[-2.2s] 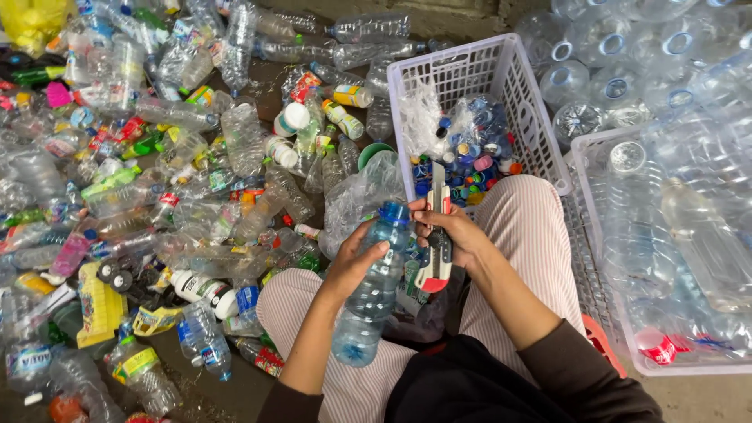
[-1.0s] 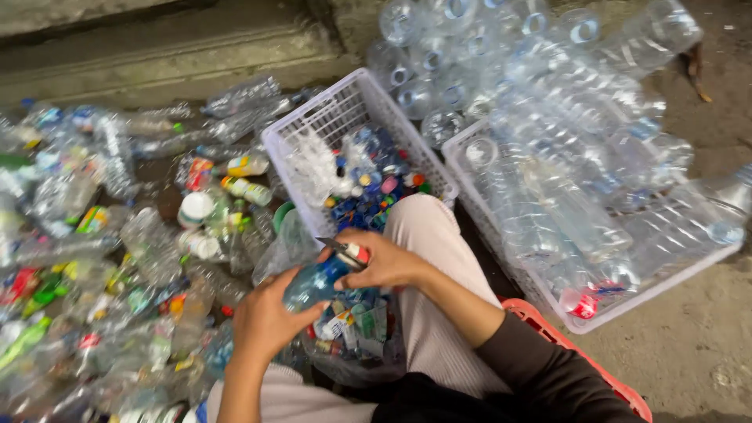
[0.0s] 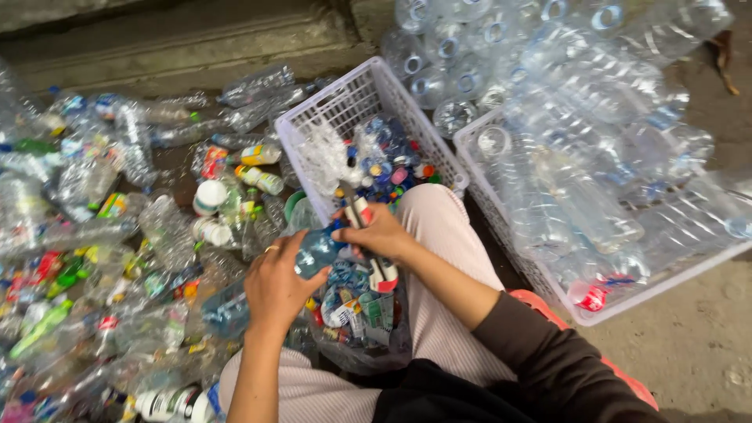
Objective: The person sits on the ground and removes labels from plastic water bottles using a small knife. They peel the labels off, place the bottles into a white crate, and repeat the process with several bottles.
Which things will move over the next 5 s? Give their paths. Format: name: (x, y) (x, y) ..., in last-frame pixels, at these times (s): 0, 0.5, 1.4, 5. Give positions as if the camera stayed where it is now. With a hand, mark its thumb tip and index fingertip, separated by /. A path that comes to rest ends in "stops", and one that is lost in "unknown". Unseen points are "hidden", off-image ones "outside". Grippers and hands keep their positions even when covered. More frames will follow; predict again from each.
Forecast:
red and white utility knife: (369, 240) (367, 244) (383, 222) hidden
left hand: (327, 276)/(304, 237) (324, 271)/(307, 234) (319, 268)/(298, 234) outside

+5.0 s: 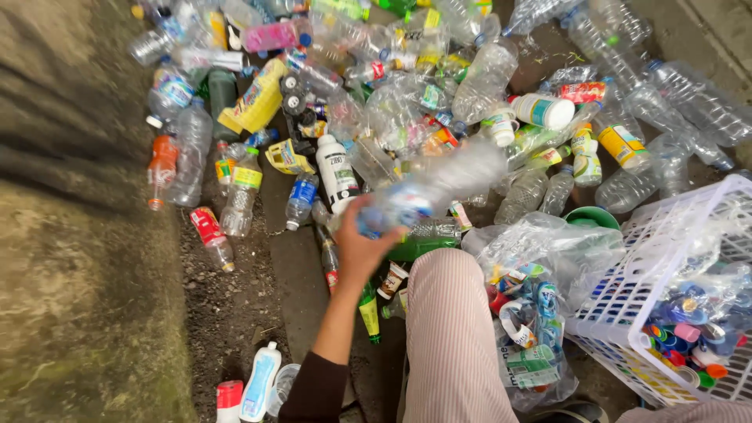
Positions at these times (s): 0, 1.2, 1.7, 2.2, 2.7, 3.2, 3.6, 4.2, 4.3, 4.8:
red and white utility knife: hidden outside outside outside outside outside outside (572, 418) (569, 418) outside
clear ribbed water bottle: (432, 188) (582, 385) (592, 388) (583, 386) (572, 375) (567, 379) (562, 383) (557, 371) (554, 370) (577, 392)
blue plastic bottle label: (402, 207) (584, 368) (591, 368) (585, 374) (571, 367) (569, 372) (564, 373) (558, 364) (556, 364) (573, 385)
left hand: (404, 235)/(374, 205) (609, 369)/(578, 338) (616, 369)/(582, 342) (616, 362)/(560, 323) (599, 357)/(558, 329) (597, 361)/(553, 326) (589, 354)/(554, 320) (575, 344)/(546, 312) (572, 342)/(543, 311) (596, 375)/(559, 327)

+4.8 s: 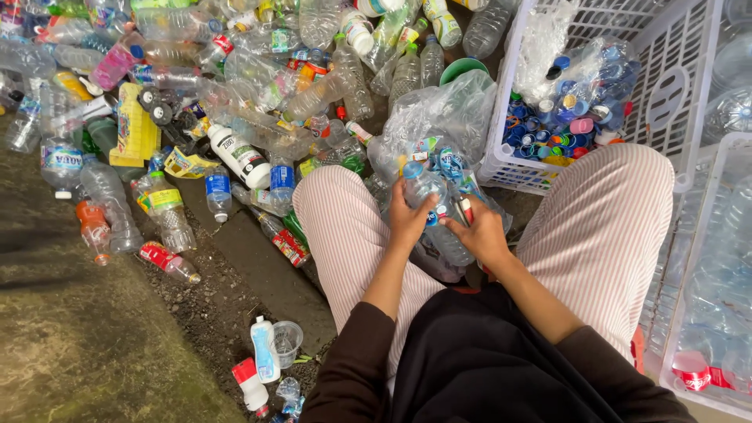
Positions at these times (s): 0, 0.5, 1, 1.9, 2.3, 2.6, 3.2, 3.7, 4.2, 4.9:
red and white utility knife: (474, 226) (487, 221) (487, 218) (477, 219) (469, 219) (482, 209) (499, 195) (511, 198) (528, 212) (524, 173)
clear ribbed water bottle: (438, 215) (448, 217) (442, 218) (445, 216) (429, 214) (431, 210) (427, 180) (430, 186) (457, 202) (434, 187)
blue plastic bottle label: (434, 211) (419, 197) (465, 191) hidden hidden hidden hidden hidden hidden hidden
left hand: (440, 194)/(411, 175) (429, 190)/(425, 183) (467, 204)/(431, 192) (472, 227)/(433, 178) (453, 221)/(424, 168) (449, 215)/(439, 157) (444, 193)/(458, 133) (449, 201)/(460, 144) (480, 200)/(475, 143) (461, 180)/(452, 129)
right hand: (439, 225)/(458, 204) (472, 203)/(474, 211) (483, 195)/(485, 201) (451, 208)/(458, 194) (462, 203)/(463, 200) (474, 194)/(480, 189) (489, 180)/(491, 174) (500, 186)/(502, 189) (498, 180)/(509, 183) (488, 155)/(496, 142)

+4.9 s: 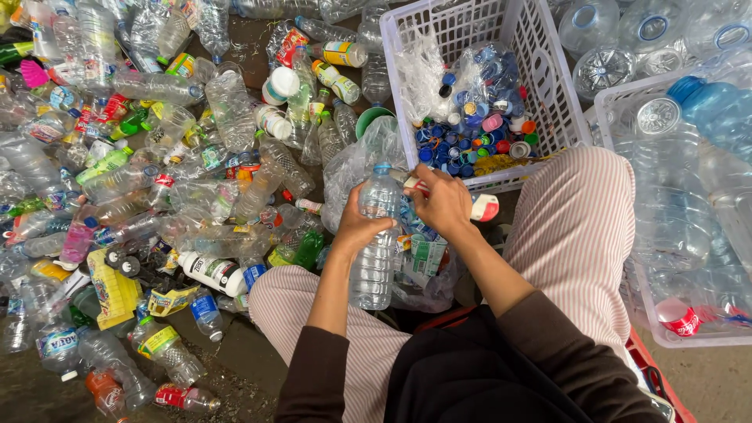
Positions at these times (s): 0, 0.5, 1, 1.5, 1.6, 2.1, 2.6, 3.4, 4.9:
red and white utility knife: (447, 195) (511, 125) (444, 203) (450, 200) (449, 202) (458, 210) (466, 202) (462, 206) (469, 221)
clear ribbed water bottle: (375, 237) (342, 263) (371, 254) (371, 249) (368, 247) (380, 245) (376, 241) (389, 229) (408, 216)
left hand: (393, 223)/(371, 183) (365, 259)/(345, 208) (392, 254)/(384, 190) (390, 248)/(379, 187) (388, 248)/(374, 186) (399, 244)/(378, 175) (398, 240)/(380, 172) (411, 227)/(380, 167) (421, 240)/(396, 203)
right hand: (410, 192)/(413, 179) (470, 119)/(473, 106) (411, 193)/(415, 189) (417, 198)/(425, 177) (416, 202)/(431, 184) (414, 196)/(436, 187) (424, 194)/(442, 184) (415, 185)/(438, 181) (431, 202)/(445, 167)

